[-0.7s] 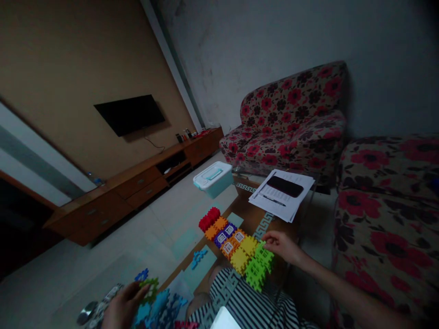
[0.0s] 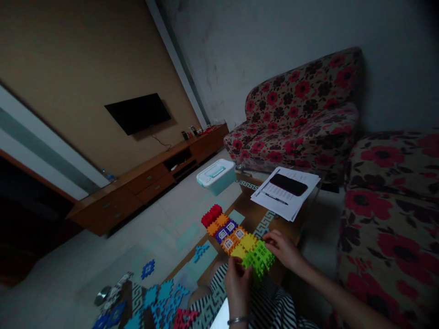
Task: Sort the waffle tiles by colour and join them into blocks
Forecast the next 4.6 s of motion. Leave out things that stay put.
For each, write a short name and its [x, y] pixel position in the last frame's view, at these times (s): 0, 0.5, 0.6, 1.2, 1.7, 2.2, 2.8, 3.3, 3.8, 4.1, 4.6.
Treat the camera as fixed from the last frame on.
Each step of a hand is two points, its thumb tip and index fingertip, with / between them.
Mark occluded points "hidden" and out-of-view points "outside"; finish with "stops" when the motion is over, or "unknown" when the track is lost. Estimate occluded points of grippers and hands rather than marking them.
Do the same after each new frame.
lime green waffle tile: [252, 262] [255, 272] [256, 273] hidden hidden hidden hidden hidden hidden hidden hidden
lime green waffle tile: hidden outside outside outside outside outside outside [259, 255] [264, 249] hidden hidden
lime green waffle tile: hidden hidden outside hidden hidden hidden outside [198, 326] [254, 266] [255, 271] [258, 269]
left hand: [250, 268]/[243, 264] [255, 287]/[245, 269] [260, 294]/[248, 272] outside outside outside outside outside/[192, 321] [251, 277]/[245, 264] [257, 282]/[247, 264] [258, 286]/[248, 265]
right hand: [266, 245]/[262, 243] [269, 253]/[263, 245] [269, 255]/[265, 246] [222, 312]/[213, 300] outside outside outside [259, 250]/[257, 247] [263, 241]/[262, 242] stops

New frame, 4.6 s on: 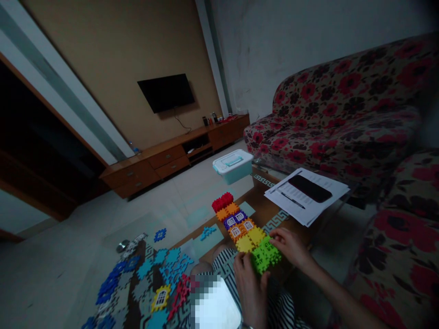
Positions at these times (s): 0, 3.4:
left hand: [259, 275]/[252, 255] outside
right hand: [271, 240]/[269, 239] [178, 254]/[172, 250]

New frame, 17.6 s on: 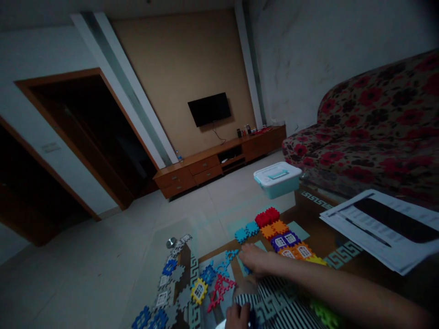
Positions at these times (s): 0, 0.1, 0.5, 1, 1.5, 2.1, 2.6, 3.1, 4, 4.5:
dark blue waffle tile stack: hidden [255, 310] [253, 288] [250, 267] [248, 250] stops
dark blue cut-out tile: [169, 268] [169, 268] [169, 268] [169, 268] [169, 268] [203, 256] [229, 246] [255, 238] [259, 240] hidden
pair of dark blue cut-out tiles: [150, 320] [150, 320] [150, 320] [150, 320] [150, 320] [140, 322] [162, 319] [195, 290] [247, 245] [257, 235]
right hand: [254, 276]/[243, 261] [259, 267]/[248, 254] [263, 252]/[256, 247] [257, 249]/[253, 250] [211, 265]/[204, 262] [172, 282]/[170, 279] [232, 254]/[222, 241] [256, 241]/[251, 241] [275, 273]/[262, 263] [278, 282]/[262, 266]

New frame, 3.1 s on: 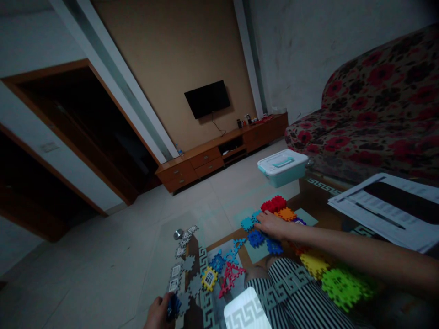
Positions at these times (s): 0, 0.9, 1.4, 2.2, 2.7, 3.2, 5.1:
pair of dark blue cut-out tiles: [206, 278] [254, 234] [264, 225] hidden hidden hidden hidden
right hand: [263, 230]/[258, 230] [284, 259]/[270, 251] [287, 267]/[270, 254] [272, 232]/[260, 228] [275, 232]/[262, 227] [274, 230]/[264, 228] [271, 270]/[265, 273]

